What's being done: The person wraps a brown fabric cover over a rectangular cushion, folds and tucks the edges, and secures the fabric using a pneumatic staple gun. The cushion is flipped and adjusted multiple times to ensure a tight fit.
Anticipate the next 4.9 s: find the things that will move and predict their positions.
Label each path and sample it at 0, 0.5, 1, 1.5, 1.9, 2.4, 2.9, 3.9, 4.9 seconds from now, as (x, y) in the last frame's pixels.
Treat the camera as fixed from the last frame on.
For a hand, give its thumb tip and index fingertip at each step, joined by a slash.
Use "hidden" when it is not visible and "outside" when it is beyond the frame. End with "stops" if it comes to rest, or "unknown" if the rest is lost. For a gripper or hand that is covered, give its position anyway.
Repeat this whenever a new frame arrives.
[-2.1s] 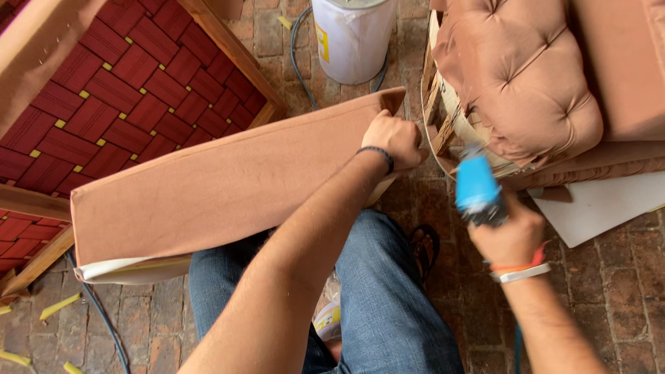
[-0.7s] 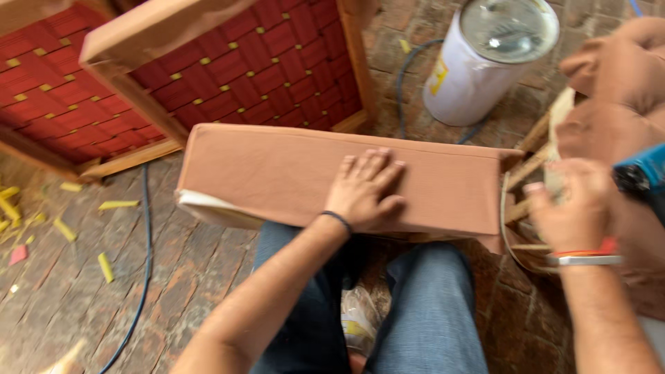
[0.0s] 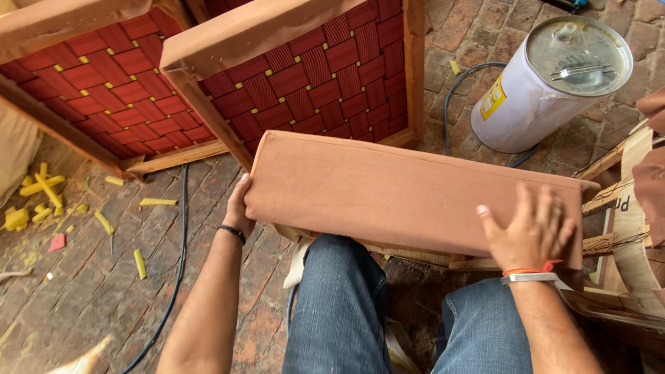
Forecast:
rectangular cushion with brown fabric cover: (416, 199) (488, 187) (489, 190) (395, 120) (429, 130) (482, 203) (470, 223) (450, 219) (462, 229)
left hand: (248, 175)/(263, 175) (332, 175)/(317, 137) (363, 161)/(343, 121) (260, 161)/(245, 151) (263, 183)/(232, 146) (314, 244)/(307, 219) (317, 253)/(313, 255) (318, 263)/(319, 260) (328, 291)/(319, 295)
right hand: (479, 211)/(519, 183) (586, 227)/(601, 220) (326, 209)/(349, 179) (470, 116)/(468, 104) (634, 161)/(577, 151) (646, 218)/(627, 226) (308, 166)/(332, 172) (487, 145)/(505, 163) (510, 165)/(534, 151)

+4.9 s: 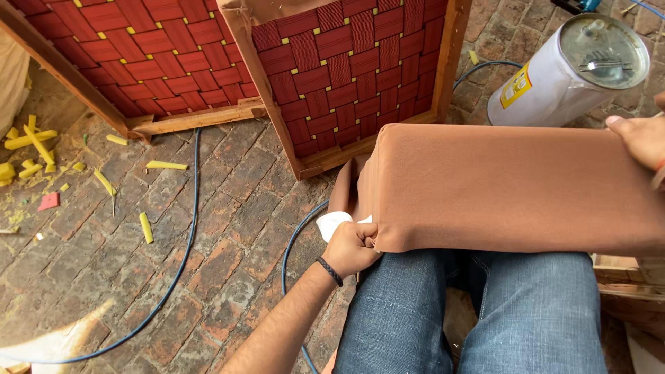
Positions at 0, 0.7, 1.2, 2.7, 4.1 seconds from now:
rectangular cushion with brown fabric cover: (519, 189) (521, 183) (527, 180) (530, 171) (542, 168)
left hand: (381, 246)/(371, 249) (386, 247)/(378, 249) (366, 217)/(369, 203) (398, 219)/(391, 223) (399, 210)/(381, 195)
right hand: (565, 133)/(582, 125) (355, 231)/(353, 174) (394, 230)/(377, 174) (570, 121)/(572, 130) (392, 213)/(395, 225)

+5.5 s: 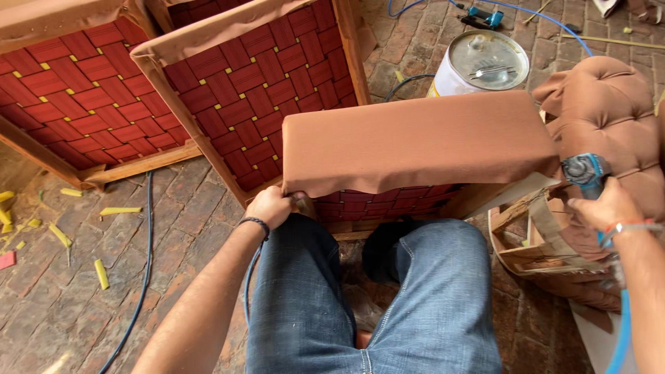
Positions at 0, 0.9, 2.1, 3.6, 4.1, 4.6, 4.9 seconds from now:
rectangular cushion with brown fabric cover: (416, 151) (421, 141) (426, 147) (402, 163) (407, 170) (403, 171) (401, 162)
blue pneumatic staple gun: (587, 177) (322, 222) (361, 240) (520, 193) (658, 184) (651, 174) outside
left hand: (303, 193)/(292, 199) (297, 195)/(295, 199) (302, 203)/(296, 206) (292, 195)/(282, 157) (427, 171)/(409, 120) (434, 164)/(420, 115) (358, 158)/(357, 131)
right hand: (562, 202)/(594, 186) (332, 231)/(326, 203) (369, 249)/(356, 214) (508, 203)/(519, 204) (614, 195)/(647, 163) (598, 180)/(633, 153) (524, 147)/(520, 134)

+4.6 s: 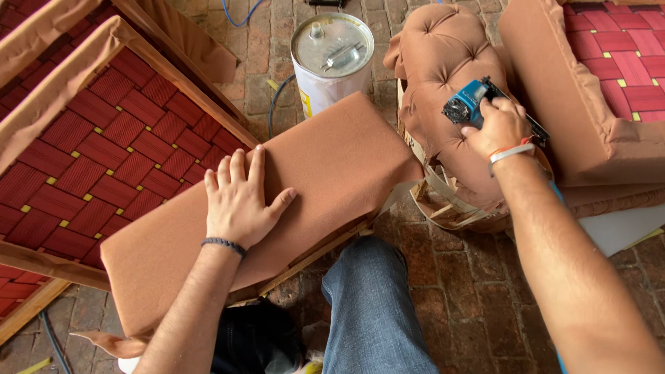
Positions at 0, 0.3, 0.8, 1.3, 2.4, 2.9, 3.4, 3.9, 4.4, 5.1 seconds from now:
rectangular cushion with brown fabric cover: (265, 213) (259, 205) (266, 212) (266, 211) (254, 226) (257, 229) (256, 231) (260, 230) (268, 230) (260, 222)
blue pneumatic staple gun: (488, 112) (502, 120) (499, 115) (466, 104) (466, 112) stops
left hand: (292, 192)/(256, 147) (205, 227)/(192, 196) (218, 201)/(196, 180) (276, 188)/(248, 150) (338, 255)/(335, 196) (389, 228)/(386, 220) (399, 235)/(388, 215) (337, 190)/(336, 185) (393, 213)/(406, 177) (414, 225)/(426, 191)
right hand: (459, 129)/(473, 93) (372, 134)/(369, 118) (478, 134)/(501, 120) (435, 121)/(454, 94) (377, 201)/(400, 160) (425, 216)/(417, 208) (394, 234)/(412, 218) (399, 229)/(415, 239) (402, 234)/(417, 243) (423, 194)/(423, 165)

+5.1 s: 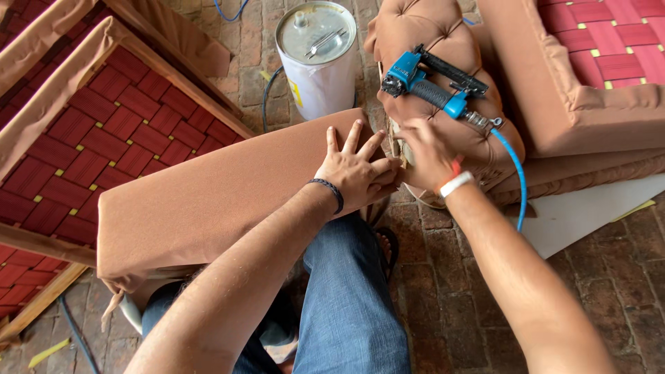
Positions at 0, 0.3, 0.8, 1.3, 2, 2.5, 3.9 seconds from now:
rectangular cushion with brown fabric cover: (244, 197) (243, 181) (240, 170) (239, 170) (238, 176) (246, 195) (254, 208)
blue pneumatic staple gun: (432, 85) (426, 80) (438, 140) (395, 191) (444, 141) (447, 74) (425, 84)
left hand: (387, 194)/(398, 163) (372, 174)/(392, 145) (370, 165)/(383, 127) (360, 165)/(384, 128) (353, 166)/(384, 129) (379, 181)/(395, 151) (120, 222)/(137, 219)
right hand: (400, 168)/(398, 141) (413, 120)/(418, 75) (431, 159)/(437, 142) (393, 199)/(396, 182) (437, 157)/(443, 146) (436, 98)/(440, 61) (323, 137)/(342, 114)

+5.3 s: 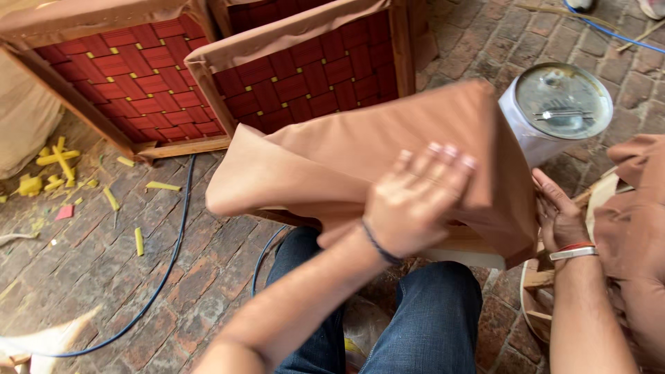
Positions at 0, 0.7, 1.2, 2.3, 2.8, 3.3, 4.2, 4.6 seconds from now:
rectangular cushion with brown fabric cover: (369, 171) (446, 207) (439, 211) (423, 209) (430, 203) (411, 202) (425, 219) (426, 220)
left hand: (436, 207)/(461, 159) (331, 168)/(313, 136) (331, 205)/(322, 178) (295, 206)/(298, 177) (305, 132)/(310, 135) (297, 228)/(284, 227) (329, 276)/(332, 274) (327, 295)/(328, 296)
right hand: (549, 182)/(533, 169) (567, 211)/(573, 175) (397, 232)/(410, 191) (371, 193)/(360, 181) (347, 184)/(359, 157) (368, 239)/(367, 235) (353, 262)/(358, 264) (346, 295)/(345, 289)

